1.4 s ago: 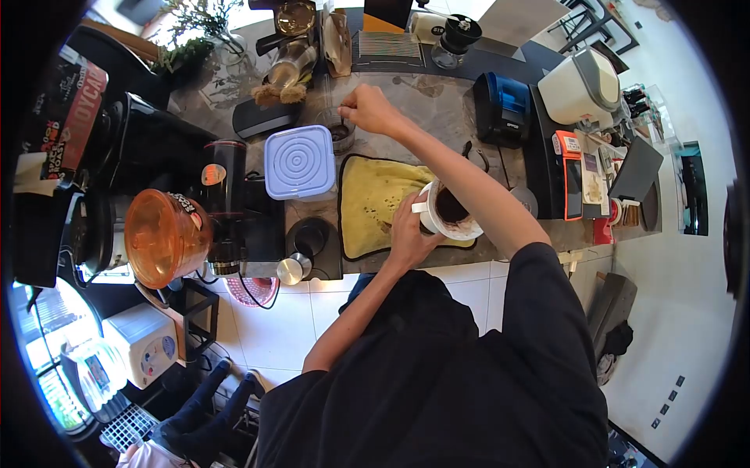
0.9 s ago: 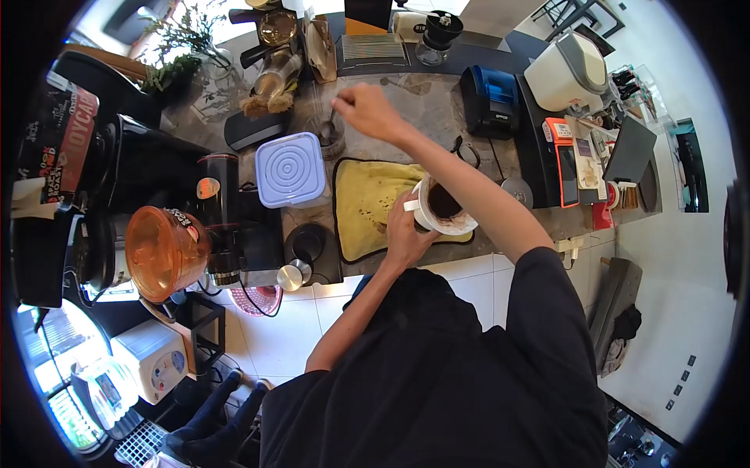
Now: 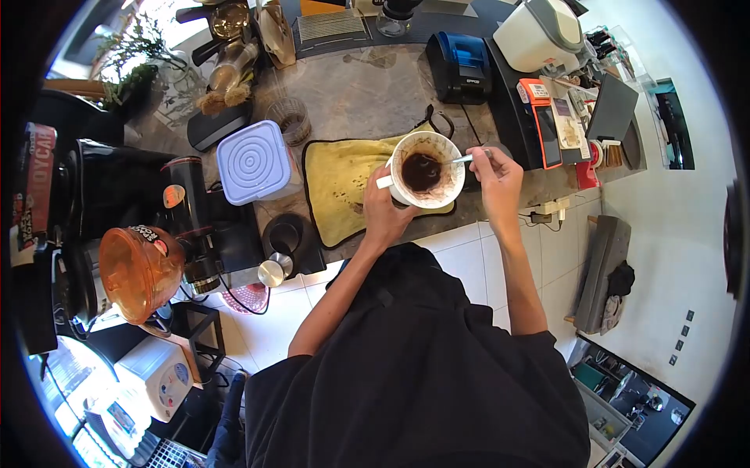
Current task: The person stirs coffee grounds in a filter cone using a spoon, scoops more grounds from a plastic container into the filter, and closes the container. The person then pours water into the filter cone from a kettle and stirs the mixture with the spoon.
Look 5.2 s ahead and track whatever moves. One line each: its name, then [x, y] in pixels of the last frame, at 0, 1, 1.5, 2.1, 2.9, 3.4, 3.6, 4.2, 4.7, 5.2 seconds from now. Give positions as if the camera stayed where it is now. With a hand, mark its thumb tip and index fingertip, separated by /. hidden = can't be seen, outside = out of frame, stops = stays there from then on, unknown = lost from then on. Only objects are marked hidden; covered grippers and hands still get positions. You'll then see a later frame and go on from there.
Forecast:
metal spoon: [452, 161] [435, 165] [440, 164] [443, 162] [423, 179] [434, 170] [430, 165] [441, 171] [481, 169] [436, 100]
left hand: [420, 202]/[402, 168] [419, 202]/[404, 171] [418, 204]/[401, 169] [418, 201]/[400, 169] [426, 207]/[407, 173] [411, 203]/[399, 159] [406, 196]/[400, 155] [405, 194]/[404, 156] [393, 190]/[388, 152] [358, 209]/[363, 207]
right hand: [476, 150]/[468, 153] [452, 161]/[452, 156] [453, 163]/[454, 159] [455, 160]/[457, 155] [438, 182]/[439, 176] [439, 172]/[438, 164] [438, 163]/[436, 159] [449, 168]/[448, 164] [508, 177]/[502, 165] [485, 93]/[471, 84]

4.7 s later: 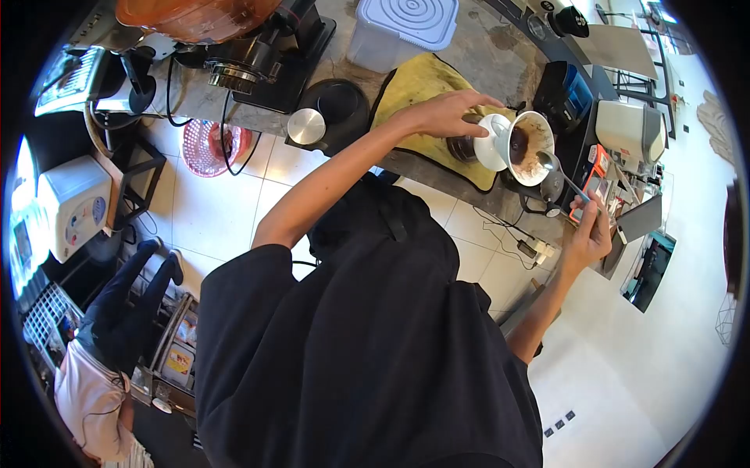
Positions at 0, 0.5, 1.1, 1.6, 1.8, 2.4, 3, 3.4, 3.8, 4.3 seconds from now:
metal spoon: [567, 180] [582, 112] [453, 13] [455, 19] stops
left hand: [486, 139]/[503, 108] [443, 130]/[444, 132] [453, 165]/[450, 168] [452, 182]/[446, 184] [452, 193]/[447, 193] [423, 237]/[420, 234] [427, 192]/[424, 196] [456, 103]/[454, 135] [442, 106]/[439, 130] [426, 97]/[434, 118]
right hand: [591, 202]/[589, 190] [623, 142]/[614, 127] outside [586, 193]/[593, 192] [580, 194]/[595, 199] [581, 187]/[599, 191] [547, 230]/[558, 239] [529, 217]/[520, 216] [462, 160]/[469, 149] [433, 175]/[433, 165]

